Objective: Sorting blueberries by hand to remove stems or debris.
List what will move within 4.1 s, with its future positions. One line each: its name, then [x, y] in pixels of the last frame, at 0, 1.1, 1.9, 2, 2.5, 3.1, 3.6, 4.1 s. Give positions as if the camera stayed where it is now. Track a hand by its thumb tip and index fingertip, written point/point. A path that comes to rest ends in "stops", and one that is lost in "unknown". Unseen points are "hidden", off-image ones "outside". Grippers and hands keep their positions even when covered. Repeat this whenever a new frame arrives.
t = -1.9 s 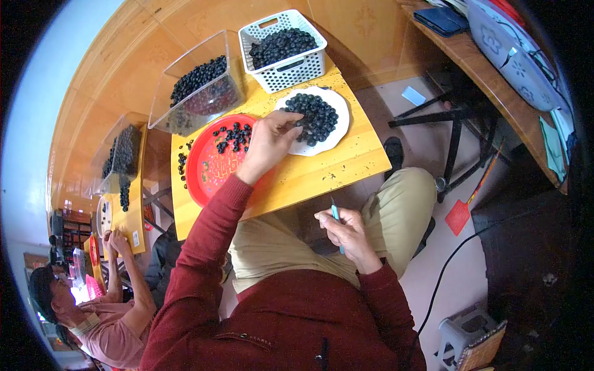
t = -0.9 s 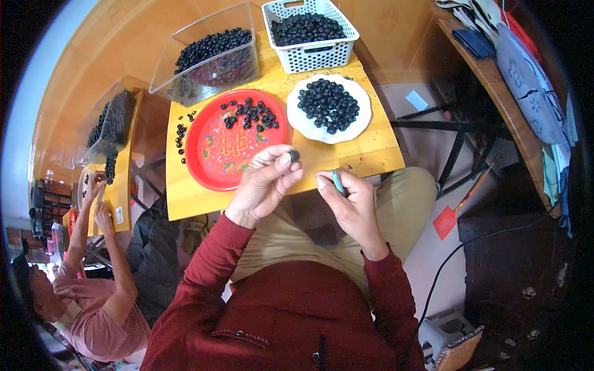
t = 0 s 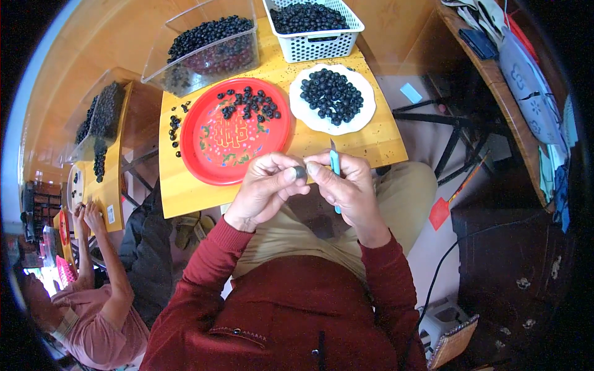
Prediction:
small knife with teal handle: [335, 170] [320, 169] [353, 152] [346, 166] [346, 186] [350, 188] [320, 158] [341, 161]
dark blueberry: [299, 173] [289, 169] [195, 109] [225, 124] [233, 101] hidden hidden hidden
left hand: [289, 172]/[294, 164] [279, 169]/[283, 164] [191, 116]/[189, 110] [220, 127]/[220, 124] [231, 101]/[229, 97] [227, 107]/[221, 104] [233, 122]/[223, 111] [229, 118]/[227, 112]
right hand: [313, 167]/[305, 164] [315, 171]/[312, 153] [332, 150]/[326, 139] [325, 164]/[323, 152] [330, 185]/[326, 178] [333, 187]/[330, 180] [313, 172]/[307, 143] [336, 165]/[339, 147]

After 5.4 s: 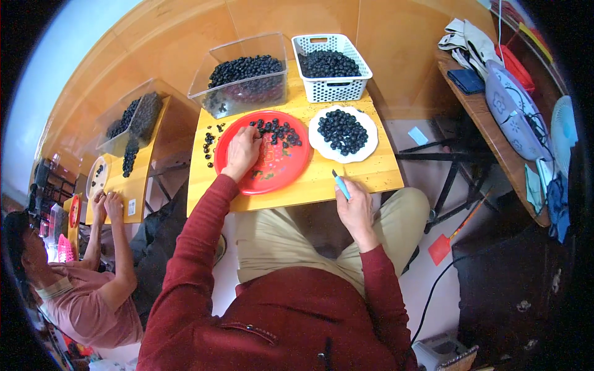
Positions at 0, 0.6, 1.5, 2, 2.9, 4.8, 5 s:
small knife with teal handle: [342, 186] [336, 188] [338, 192] [345, 197] [347, 198] [336, 186] [340, 185]
dark blueberry: hidden hidden hidden hidden [335, 156] [313, 183] [316, 187]
left hand: [259, 138]/[256, 136] [261, 144]/[256, 144] [277, 157]/[273, 154] [338, 168]/[342, 150] [338, 164]/[338, 156] [304, 183]/[310, 176] [306, 185]/[312, 178]
right hand: [339, 188]/[342, 179] [335, 191]/[339, 184] [336, 192]/[341, 187] [338, 193]/[343, 186] [338, 194]/[342, 191] [318, 186]/[317, 176] [323, 188]/[318, 181]

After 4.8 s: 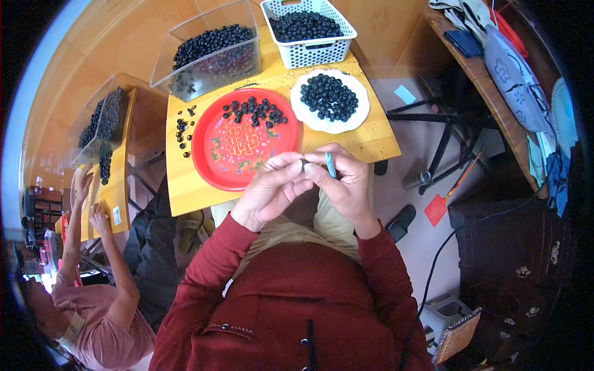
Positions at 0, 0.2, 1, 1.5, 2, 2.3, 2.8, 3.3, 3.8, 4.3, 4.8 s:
small knife with teal handle: [330, 165] [335, 163] [327, 173] [343, 168] [341, 175] [343, 175] [356, 168] [356, 164] [352, 168] [368, 176] [385, 186]
dark blueberry: [303, 164] [306, 168] [313, 163] [320, 164] [322, 160] [324, 162] [331, 165] [330, 178] [273, 131] hidden hidden
left hand: [293, 164]/[298, 155] [296, 167]/[301, 158] [304, 162]/[308, 155] [311, 165]/[316, 156] [312, 160]/[317, 152] [315, 163]/[320, 156] [322, 166]/[327, 159] [322, 177]/[327, 171] [270, 134]/[269, 130] [302, 125]/[301, 118] [325, 123]/[325, 113]
right hand: [309, 168]/[307, 156] [315, 169]/[309, 161] [324, 180]/[325, 154] [344, 173]/[339, 156] [342, 181]/[340, 159] [344, 182]/[341, 161] [354, 174]/[349, 156] [347, 170]/[344, 174] [345, 172]/[342, 172] [359, 180]/[357, 175] [377, 187]/[374, 182]

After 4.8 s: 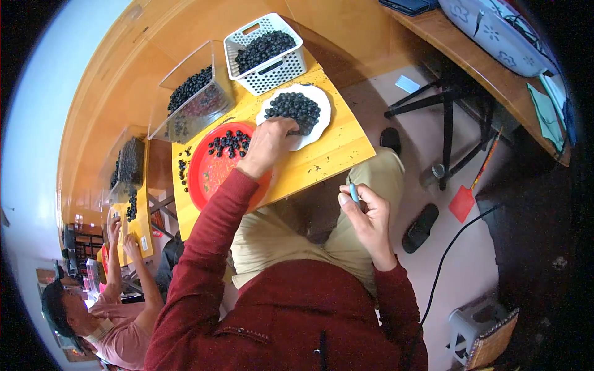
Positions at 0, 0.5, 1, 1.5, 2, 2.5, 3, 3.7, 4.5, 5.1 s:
small knife with teal handle: [355, 194] [356, 188] [319, 159] [299, 170] [310, 179] [307, 186] [300, 184] [307, 183] stops
dark blueberry: hidden [291, 132] [274, 144] [255, 162] [262, 178] [260, 183] [254, 194] [220, 211] [154, 211] [250, 212]
left hand: [294, 140]/[293, 130] [284, 136]/[287, 129] [275, 150]/[273, 137] [253, 167]/[258, 157] [261, 181]/[263, 174] [257, 186]/[259, 178] [255, 198]/[253, 190] [222, 214]/[218, 209] [155, 215]/[152, 210] [252, 217]/[248, 211]
right hand: [342, 197]/[342, 192] [344, 191]/[342, 186] [304, 167]/[303, 163] [285, 177]/[287, 174] [297, 185]/[301, 182] [294, 191]/[296, 189] [288, 189]/[290, 187] [296, 185]/[300, 184] [300, 186]/[304, 184] [302, 187]/[306, 188]

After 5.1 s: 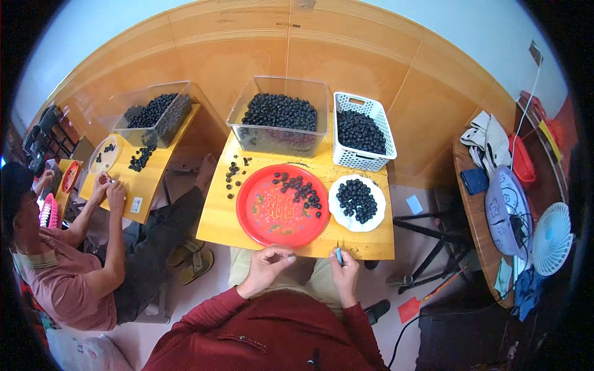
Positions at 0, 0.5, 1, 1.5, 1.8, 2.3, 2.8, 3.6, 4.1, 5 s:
small knife with teal handle: [339, 255] [341, 256] [345, 259] [347, 257] [345, 255] [339, 254] [335, 242] [357, 251] [349, 256] [365, 256]
dark blueberry: [291, 255] hidden hidden hidden hidden hidden [315, 239] [336, 245] [336, 244] [346, 252]
left hand: [291, 260]/[291, 254] [295, 266]/[294, 261] [291, 273]/[291, 268] [280, 274]/[280, 270] [277, 273]/[279, 268] [297, 266]/[298, 260] [310, 239]/[313, 233] [327, 244]/[334, 239] [328, 243]/[335, 238] [340, 251]/[346, 249]
right hand: [333, 254]/[333, 256] [334, 255]/[335, 255] [337, 255]/[337, 255] [338, 252]/[340, 254] [337, 250]/[341, 255] [332, 253]/[336, 251] [329, 247]/[330, 241] [347, 250]/[342, 244] [347, 260]/[350, 242] [365, 261]/[363, 246]

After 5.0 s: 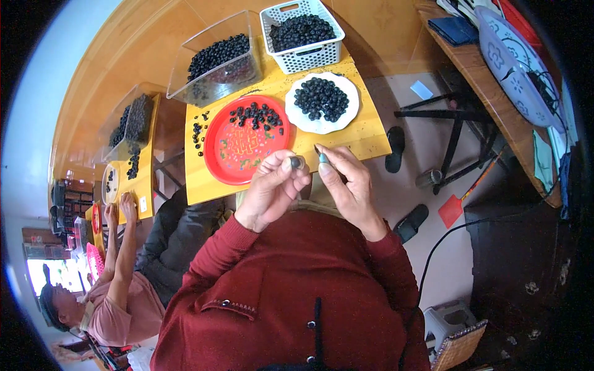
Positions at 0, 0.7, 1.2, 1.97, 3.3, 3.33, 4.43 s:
small knife with teal handle: [324, 160] [333, 163] [351, 176] [374, 192] [328, 165] [326, 164] [337, 173]
dark blueberry: [294, 162] [298, 164] [271, 122] hidden hidden hidden hidden
dark blueberry: hidden hidden hidden hidden [304, 146] [304, 147] [316, 174]
left hand: [285, 164]/[293, 159] [290, 164]/[295, 159] [270, 125]/[266, 120] [318, 120]/[319, 111] [295, 147]/[300, 138] [296, 148]/[300, 139] [311, 174]/[308, 169]
right hand: [323, 166]/[319, 148] [322, 166]/[319, 172] [341, 177]/[338, 179] [363, 192]/[362, 190] [322, 170]/[323, 161] [321, 170]/[322, 160] [321, 177]/[321, 159]

